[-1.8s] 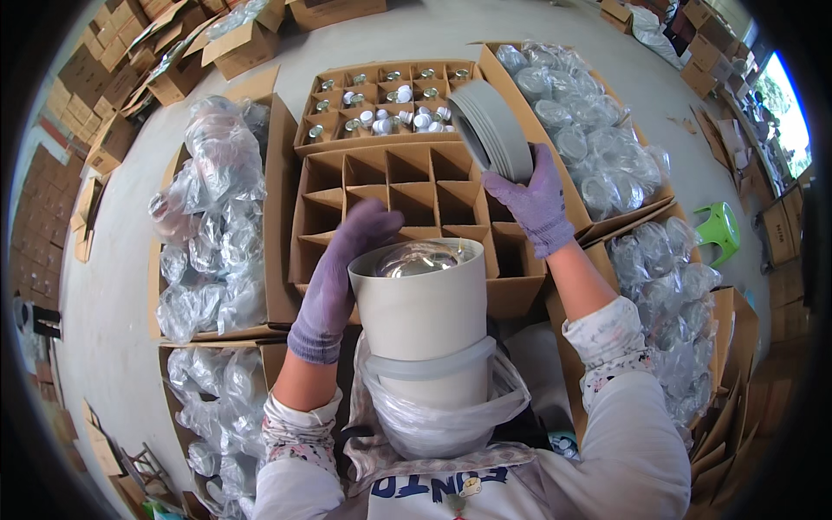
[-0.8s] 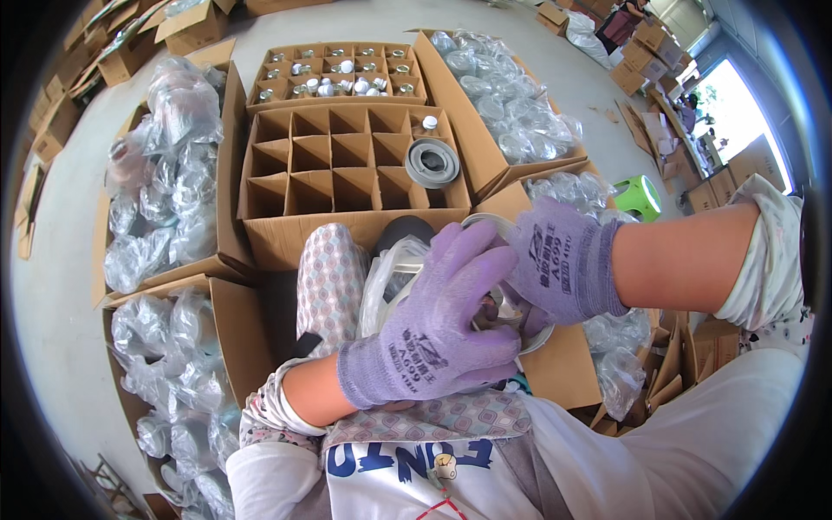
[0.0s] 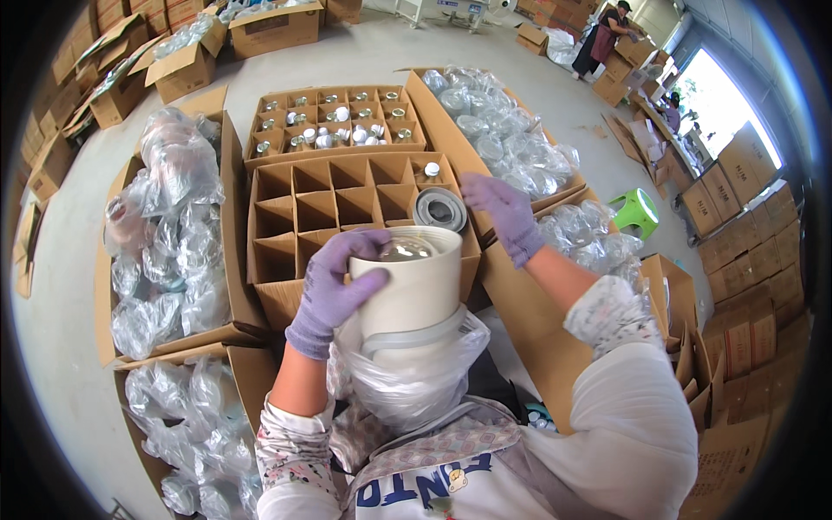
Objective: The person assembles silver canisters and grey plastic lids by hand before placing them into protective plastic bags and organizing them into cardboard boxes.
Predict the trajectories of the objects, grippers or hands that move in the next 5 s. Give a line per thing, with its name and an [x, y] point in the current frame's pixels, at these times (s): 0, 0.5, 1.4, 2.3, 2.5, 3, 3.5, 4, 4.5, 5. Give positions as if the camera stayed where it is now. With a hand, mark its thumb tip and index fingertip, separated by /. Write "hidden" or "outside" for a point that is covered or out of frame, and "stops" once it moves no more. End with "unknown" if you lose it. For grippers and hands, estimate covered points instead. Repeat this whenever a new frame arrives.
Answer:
white canister in plastic bag: [411, 325] [420, 300] [402, 286] [405, 292] [410, 301] [409, 298] [398, 308] [391, 323] [404, 294] [395, 296]
grey plastic screw lid: [439, 211] [441, 188] [371, 145] [386, 210] [389, 218] [389, 215] [374, 224] [348, 235] [383, 205] [376, 212]
silver glass canister liner: [406, 250] [402, 238] [386, 222] hidden hidden hidden hidden hidden hidden hidden
left hand: [380, 277]/[369, 262] [346, 207]/[364, 229] [353, 179]/[379, 166] [348, 211]/[352, 196] [364, 227]/[358, 199] [371, 209]/[376, 189] [293, 196]/[326, 180] [308, 211]/[342, 199] [321, 178]/[354, 178] [316, 203]/[348, 195]
right hand: [469, 197]/[460, 181] [441, 210]/[452, 190] [392, 149]/[377, 129] [448, 188]/[411, 185] [435, 188]/[399, 190] [429, 184]/[394, 203] [461, 147]/[437, 129] [343, 235]/[330, 205] [419, 133]/[385, 136] [417, 174]/[385, 176]

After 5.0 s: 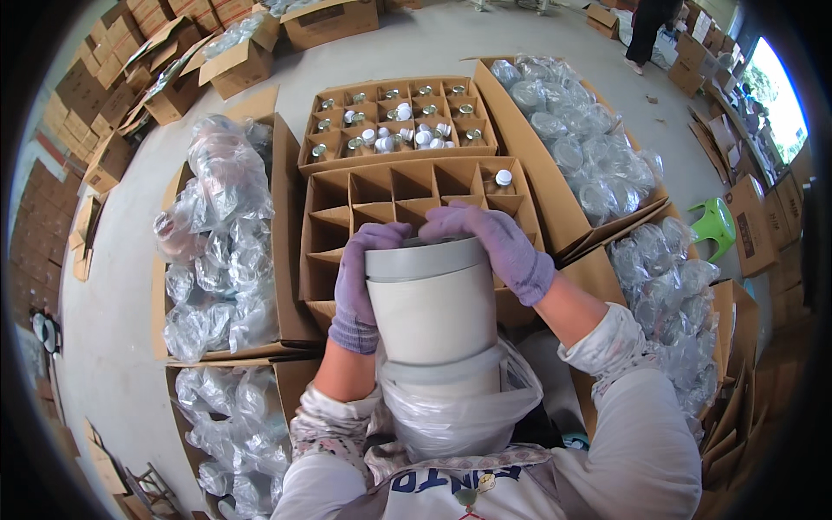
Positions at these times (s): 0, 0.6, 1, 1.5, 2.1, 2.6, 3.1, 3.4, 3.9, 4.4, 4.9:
white canister in plastic bag: [439, 351] [455, 357] [427, 357] [437, 351] [435, 465] [387, 463] [345, 403] [214, 385] [210, 454] [219, 446] [231, 442]
grey plastic screw lid: [424, 256] [445, 265] [402, 274] [419, 257] [476, 363] [290, 413] hidden hidden hidden hidden hidden
left hand: [354, 247]/[394, 235] [352, 259]/[368, 240] [345, 256]/[378, 259] [360, 256]/[391, 256] [423, 379]/[429, 363] [403, 451]/[285, 444] [230, 437]/[233, 430] [186, 493]/[190, 485] [200, 444]/[181, 437] [214, 423]/[198, 420] [234, 391]/[231, 406]
right hand: [465, 230]/[429, 225] [316, 263]/[307, 252] [418, 258]/[406, 248] [444, 234]/[427, 244] [470, 345]/[471, 317] [254, 399]/[249, 362] [426, 364]/[393, 361] [238, 402]/[218, 394] [235, 436]/[236, 425] [219, 389]/[234, 380] [232, 407]/[231, 400]

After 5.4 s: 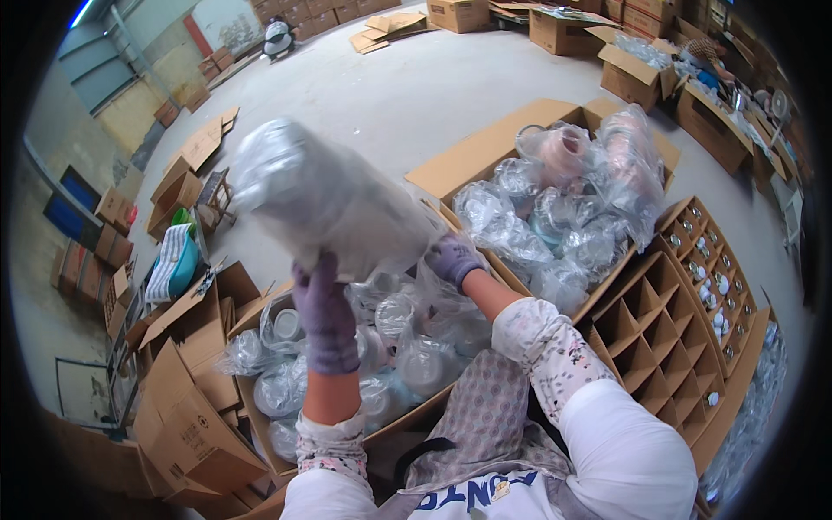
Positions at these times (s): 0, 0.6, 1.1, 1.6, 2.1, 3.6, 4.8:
white canister in plastic bag: [338, 208] [631, 436] [630, 459] [663, 455] [668, 470] [675, 467] [693, 452]
grey plastic screw lid: hidden hidden [706, 409] [720, 403] [725, 428] [733, 416] [755, 380]
left hand: [324, 259]/[315, 243] [569, 465]/[603, 443] [656, 434]/[679, 401] [705, 407]/[713, 346] [693, 440]/[718, 390] [724, 427]/[728, 344] [747, 370]/[752, 394]
right hand: [427, 259]/[433, 247] [745, 381]/[737, 357] [662, 475]/[694, 446] [732, 431]/[724, 408] [737, 453]/[740, 430] [723, 477]/[747, 413] [782, 346]/[767, 340]

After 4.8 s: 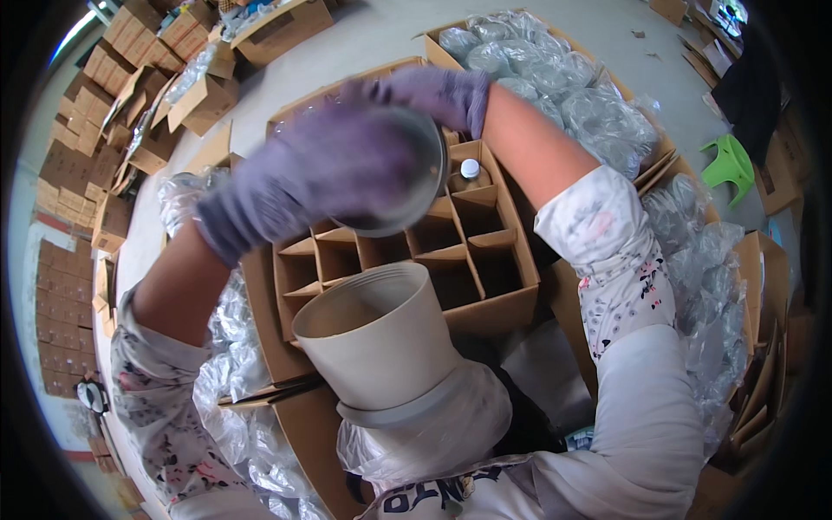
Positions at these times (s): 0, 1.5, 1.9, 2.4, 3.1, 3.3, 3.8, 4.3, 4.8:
white canister in plastic bag: [397, 370] [403, 365] [413, 398] [423, 432] [428, 463] [437, 454] [394, 423] [388, 413] [400, 411]
grey plastic screw lid: [387, 172] [249, 300] [289, 412] [324, 498] outside outside [277, 274] [313, 348] [336, 350]
silver glass canister liner: [468, 175] [372, 208] [384, 310] [391, 374] [390, 410] [392, 402] [360, 354] hidden hidden
left hand: [348, 203]/[394, 193] [280, 268]/[301, 256] [295, 314]/[329, 299] [358, 446]/[356, 428] [383, 484]/[358, 476] [387, 465]/[371, 452] [248, 314]/[228, 285] [257, 366]/[275, 333] [301, 371]/[292, 341]
right hand: [350, 99]/[347, 125] [447, 198]/[412, 214] [396, 336]/[386, 298] [405, 423]/[420, 371] [397, 464]/[420, 405] [378, 451]/[423, 383] [355, 328]/[347, 275] [357, 368]/[331, 292] [407, 328]/[345, 303]

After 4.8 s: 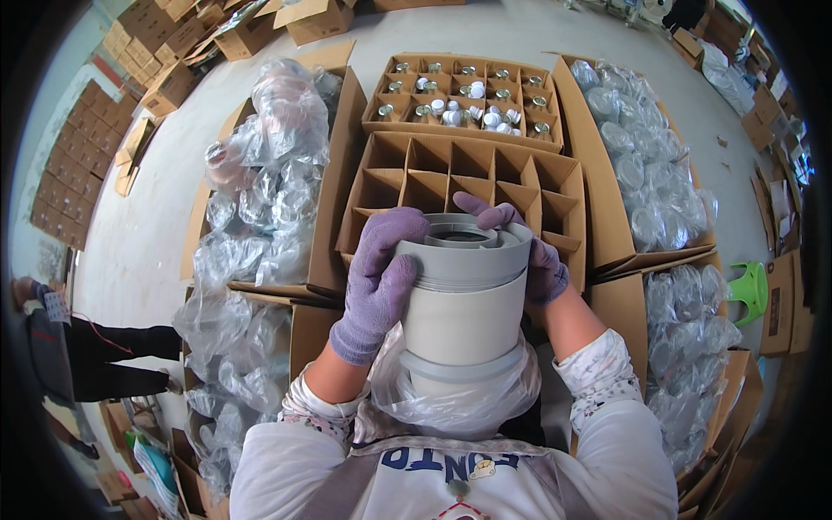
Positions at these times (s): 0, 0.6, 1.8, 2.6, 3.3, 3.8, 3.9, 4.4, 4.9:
white canister in plastic bag: [458, 344] [477, 343] [455, 340] [452, 345] [446, 360] [459, 340] [467, 335] [442, 354] [475, 337]
grey plastic screw lid: [464, 251] [521, 269] [458, 250] [463, 258] [428, 265] [458, 244] [479, 236] [425, 254] [488, 244]
left hand: [415, 261]/[420, 229] [495, 265]/[485, 228] [363, 232]/[432, 239] [376, 244]/[426, 230] [378, 229]/[414, 249] [397, 200]/[448, 197] [380, 206]/[442, 198] [378, 222]/[418, 215] [361, 221]/[408, 189]
right hand: [547, 248]/[481, 217] [476, 221]/[493, 214] [538, 229]/[499, 209] [474, 283]/[468, 245] [414, 281]/[439, 265] [501, 253]/[461, 238] [511, 238]/[496, 218] [393, 278]/[416, 224] [387, 189]/[380, 190]

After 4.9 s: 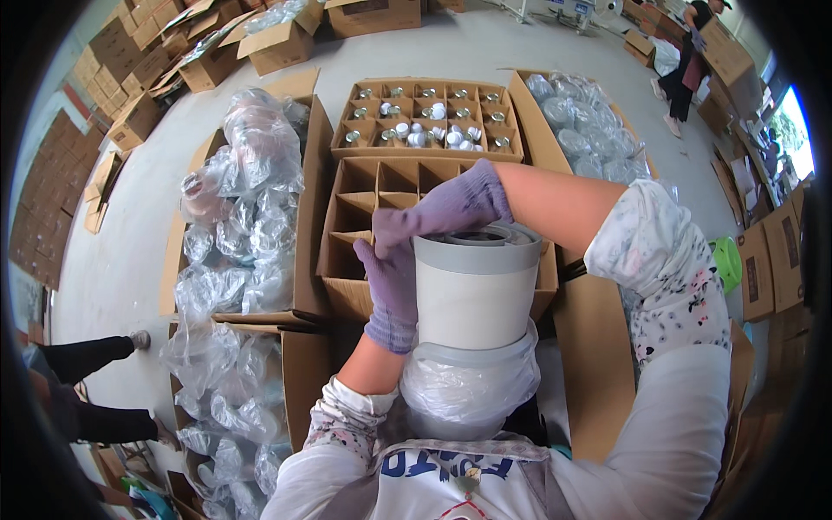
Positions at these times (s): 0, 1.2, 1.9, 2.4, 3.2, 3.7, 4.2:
white canister in plastic bag: [471, 335] [495, 362] [461, 345] [442, 328] [469, 327] [452, 329] [465, 325]
grey plastic screw lid: [477, 246] [543, 281] [469, 246] [423, 243] [472, 239] [443, 242] [464, 232]
left hand: [357, 234]/[397, 202] [556, 349]/[576, 320] [398, 229]/[430, 238] [363, 209]/[390, 229] [427, 233]/[438, 215] [396, 220]/[414, 209] [435, 229]/[432, 227]
right hand: [386, 200]/[375, 203] [558, 259]/[520, 226] [524, 216]/[502, 226] [466, 235]/[440, 230] [489, 144]/[463, 155] [521, 196]/[485, 231] [475, 197]/[447, 206]

